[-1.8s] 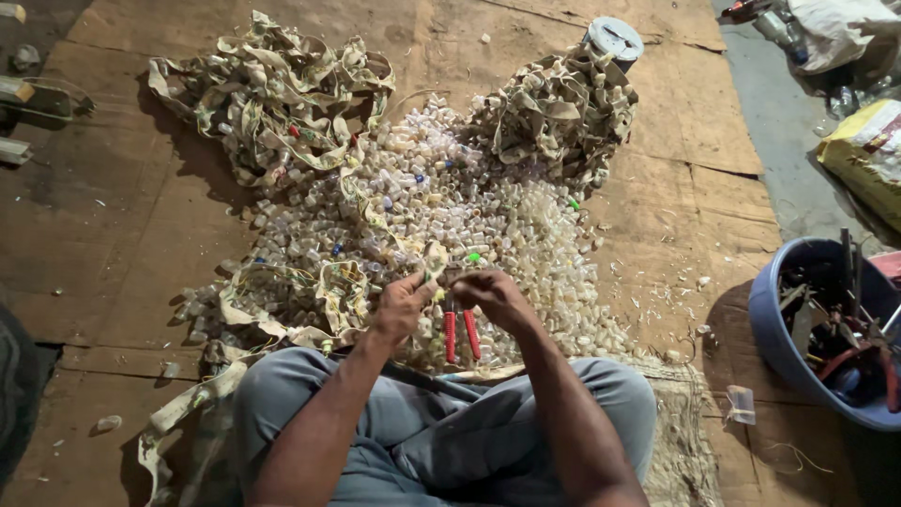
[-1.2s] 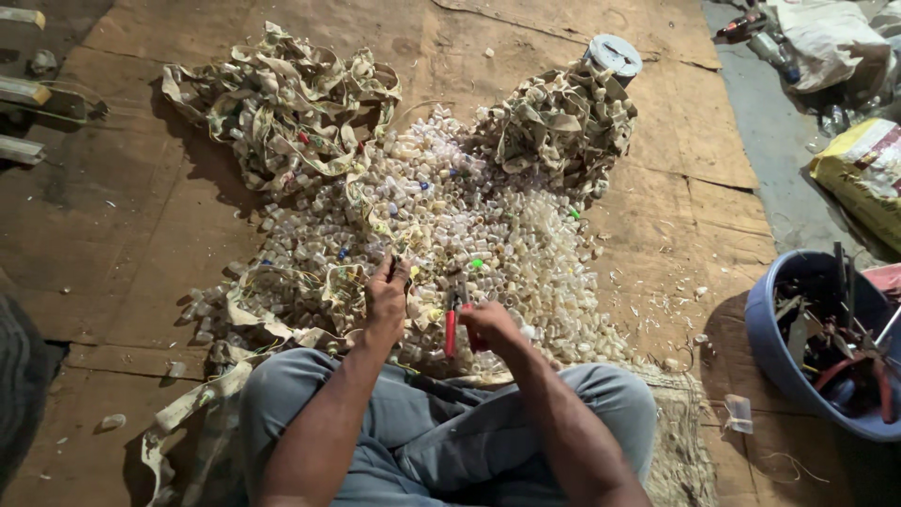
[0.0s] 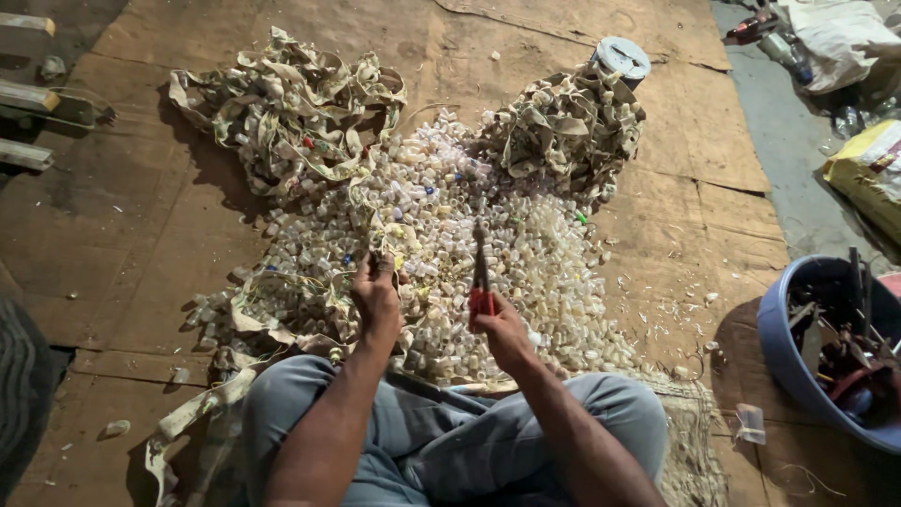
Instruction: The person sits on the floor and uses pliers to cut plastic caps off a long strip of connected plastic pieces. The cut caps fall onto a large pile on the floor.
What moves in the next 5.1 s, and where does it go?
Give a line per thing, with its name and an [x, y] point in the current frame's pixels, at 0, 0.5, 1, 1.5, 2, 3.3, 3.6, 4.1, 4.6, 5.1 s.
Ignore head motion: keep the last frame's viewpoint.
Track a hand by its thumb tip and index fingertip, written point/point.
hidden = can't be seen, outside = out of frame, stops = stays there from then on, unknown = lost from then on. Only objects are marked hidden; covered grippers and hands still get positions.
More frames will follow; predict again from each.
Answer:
red-handled pliers: [480, 276] [443, 302] [444, 300] [446, 300] [438, 303] [460, 320] [460, 320] [457, 306] [459, 285] [457, 295]
long beige strip with plastic caps: [379, 262] [395, 266] [396, 264] [396, 263] [389, 258] [443, 296] [439, 281] [410, 269] [400, 261] [391, 255]
left hand: [386, 255]/[390, 255] [388, 255]/[393, 257] [393, 258]/[398, 258] [398, 260]/[396, 255] [385, 257]/[383, 255] [442, 290]/[441, 309] [451, 294]/[430, 277] [426, 287]/[415, 277] [413, 274]/[410, 269] [406, 266]/[402, 266]
right hand: [473, 321]/[469, 302] [460, 341]/[462, 332] [461, 340]/[461, 330] [462, 339]/[461, 329] [437, 336]/[449, 344] [460, 296]/[457, 290] [464, 308]/[459, 295] [463, 332]/[479, 322] [462, 316]/[462, 313] [472, 343]/[468, 333]

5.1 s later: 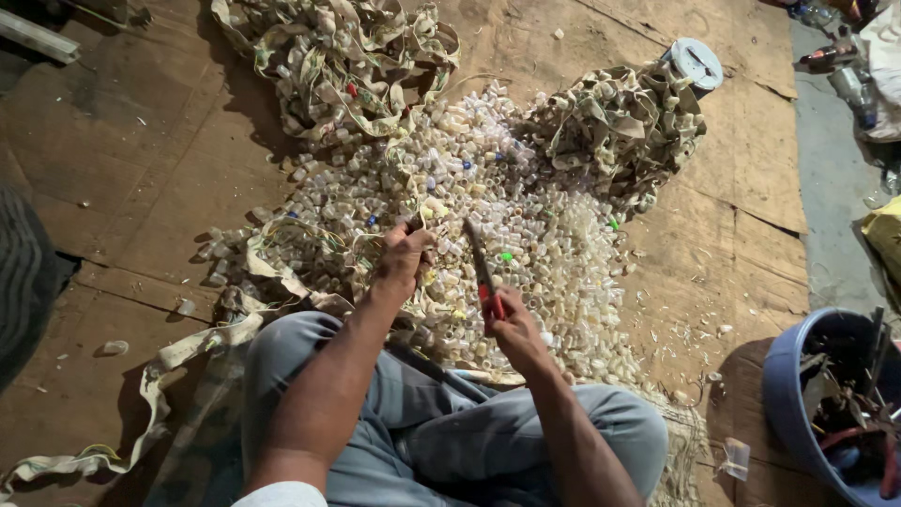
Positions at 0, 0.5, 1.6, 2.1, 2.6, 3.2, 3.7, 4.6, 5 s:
red-handled pliers: [483, 275] [467, 287] [470, 283] [492, 284] [498, 293] [474, 331] [474, 331] [485, 307] [520, 282]
long beige strip with plastic caps: [418, 221] [423, 213] [436, 221] [417, 221] [414, 227] [435, 254] [427, 245] [428, 245] [411, 238]
left hand: [432, 235]/[428, 234] [429, 233]/[423, 231] [441, 236]/[435, 225] [429, 230]/[426, 223] [421, 232]/[430, 235] [435, 260]/[446, 265] [438, 251]/[431, 244] [446, 255]/[440, 256] [429, 251]/[425, 249]
right hand: [486, 326]/[484, 315] [481, 341]/[473, 327] [470, 319]/[482, 306] [483, 301]/[487, 319] [490, 311]/[488, 317] [457, 250]/[448, 249] [463, 259]/[458, 263] [495, 311]/[500, 318] [494, 293]/[488, 293]

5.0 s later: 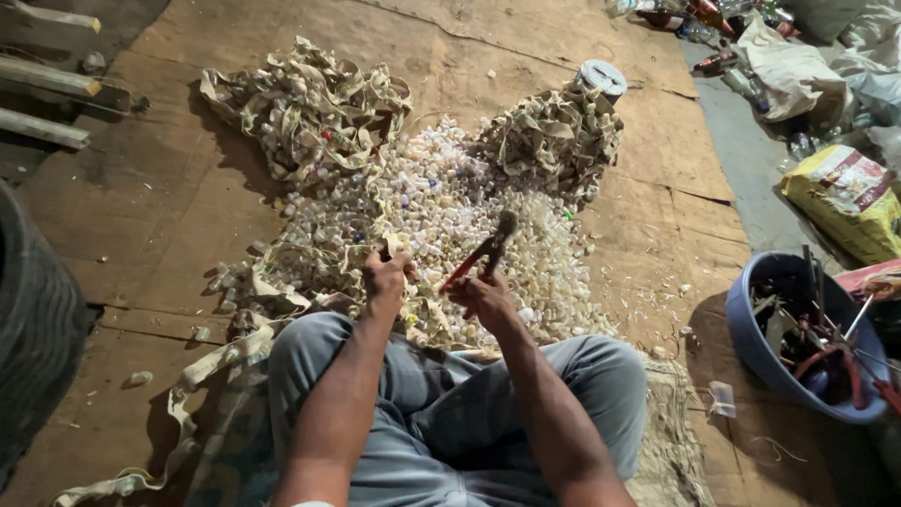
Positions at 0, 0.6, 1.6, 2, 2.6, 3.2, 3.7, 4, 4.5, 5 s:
red-handled pliers: [483, 256] [452, 264] [440, 283] [437, 277] [456, 285] [476, 294] [480, 304] [480, 304] [480, 304] [476, 294]
long beige strip with plastic caps: [389, 246] [371, 239] [394, 240] [395, 238] [387, 241] [401, 244] [428, 252] [427, 247] [404, 250] [397, 252]
left hand: [406, 255]/[402, 255] [389, 242]/[384, 240] [407, 244]/[402, 239] [409, 246]/[404, 240] [400, 246]/[398, 240] [408, 241]/[413, 249] [432, 258]/[430, 264] [431, 254]/[430, 252] [422, 259]/[416, 258] [416, 256]/[408, 255]
right hand: [467, 279]/[461, 280] [436, 300]/[436, 294] [445, 314]/[449, 299] [432, 305]/[443, 312] [445, 289]/[449, 313] [474, 301]/[482, 308] [443, 243]/[440, 250] [453, 260]/[448, 266] [474, 253]/[467, 254] [476, 311]/[490, 312]

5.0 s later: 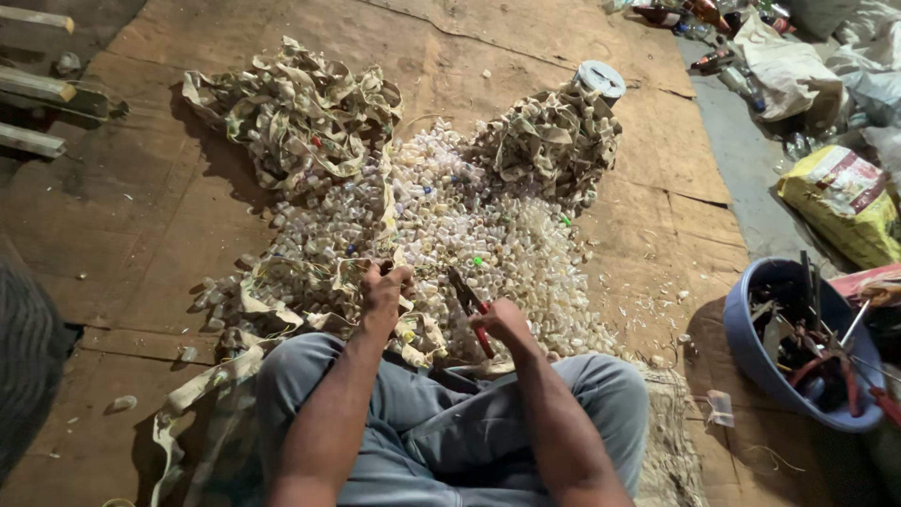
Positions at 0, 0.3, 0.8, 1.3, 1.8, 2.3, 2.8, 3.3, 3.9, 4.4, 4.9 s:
red-handled pliers: [472, 307] [481, 266] [471, 285] [456, 301] [457, 287] [438, 289] [434, 285] [441, 286] [449, 281] [453, 285] [467, 329]
long beige strip with plastic caps: [390, 263] [386, 259] [380, 245] [380, 251] [382, 252] [388, 243] [392, 241] [396, 245] [391, 241] [387, 248] [393, 265]
left hand: [409, 268]/[401, 266] [402, 267]/[379, 263] [410, 285]/[408, 263] [423, 291]/[407, 268] [406, 262]/[407, 260] [399, 250]/[403, 263] [405, 253]/[410, 260] [404, 257]/[409, 263] [393, 251]/[396, 258] [371, 240]/[379, 247] [380, 248]/[389, 250]
right hand: [472, 322]/[486, 323] [474, 284]/[468, 295] [461, 295]/[461, 309] [443, 326]/[447, 328] [448, 326]/[447, 322] [446, 326]/[446, 325] [445, 329]/[444, 325] [462, 319]/[454, 319] [442, 305]/[447, 325] [443, 309]/[444, 322] [443, 284]/[449, 274]

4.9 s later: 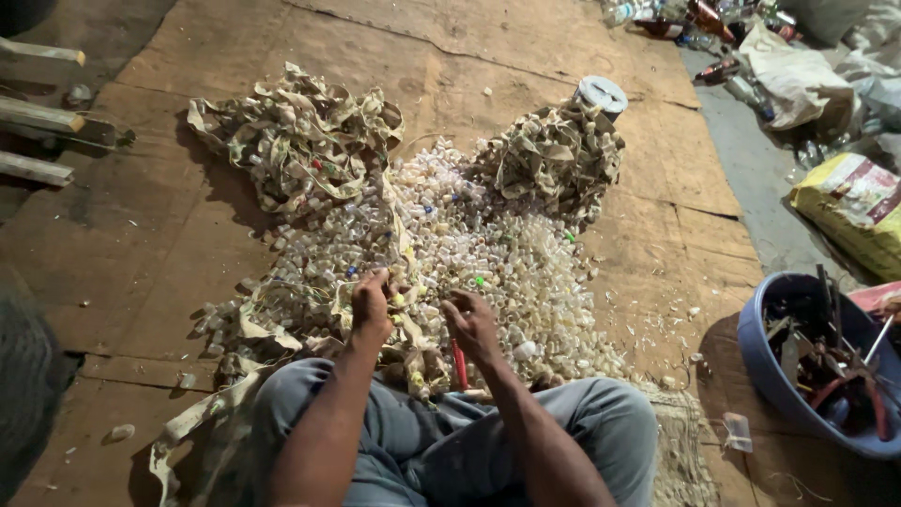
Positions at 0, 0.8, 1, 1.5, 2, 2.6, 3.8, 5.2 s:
red-handled pliers: [458, 355] [458, 355] [458, 355] [468, 345] [465, 331] [497, 298] [482, 286] [441, 307]
long beige strip with plastic caps: [397, 286] [409, 275] [410, 278] [403, 276] [403, 276] [400, 277] [393, 263] [393, 266]
left hand: [384, 270]/[393, 271] [432, 304]/[432, 298] [439, 304]/[435, 301] [428, 295]/[424, 295] [425, 291]/[420, 293] [416, 286]/[413, 291] [401, 274]/[399, 268] [413, 281]/[412, 280]
right hand: [446, 304]/[453, 293] [455, 297]/[450, 298] [448, 300]/[444, 302] [466, 341]/[488, 326] [464, 328]/[469, 341] [476, 299]/[469, 310] [471, 322]/[469, 312] [453, 339]/[460, 336]

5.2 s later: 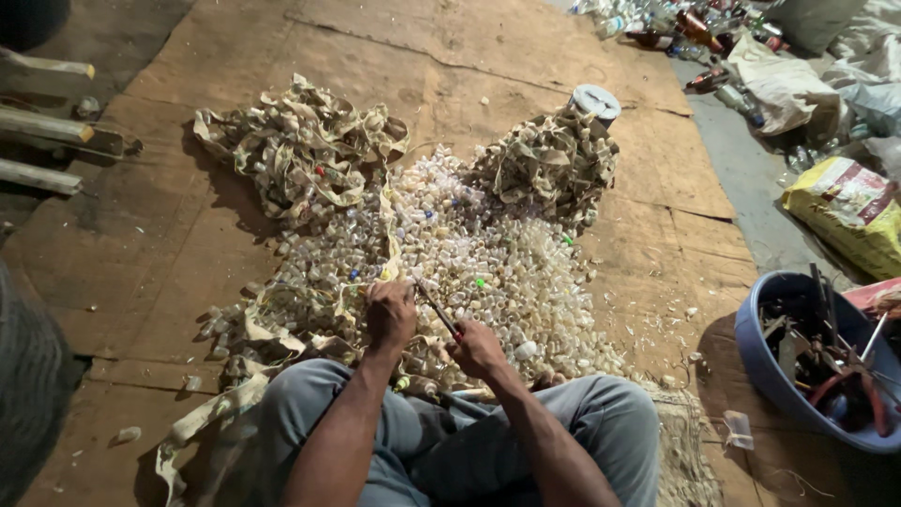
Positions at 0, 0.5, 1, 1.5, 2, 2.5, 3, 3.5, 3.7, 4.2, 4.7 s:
red-handled pliers: [439, 313] [448, 326] [457, 334] [468, 326] [462, 344] stops
left hand: [412, 289]/[411, 288] [388, 287]/[389, 289] [396, 285]/[394, 288] [404, 293]/[404, 297] [409, 295]/[405, 291] [405, 287]/[402, 291] [415, 290]/[414, 290] [409, 280]/[408, 280] [408, 279]/[407, 277] [410, 280]/[410, 281] [412, 285]/[411, 285]
right hand: [452, 345]/[459, 343] [446, 340]/[452, 347] [448, 335]/[450, 351] [456, 328]/[458, 344] [456, 282]/[498, 264] [435, 326]/[443, 290] [454, 249]/[435, 225] [447, 353]/[442, 317] [450, 368]/[443, 340] [516, 393]/[516, 394] [523, 407]/[502, 421]

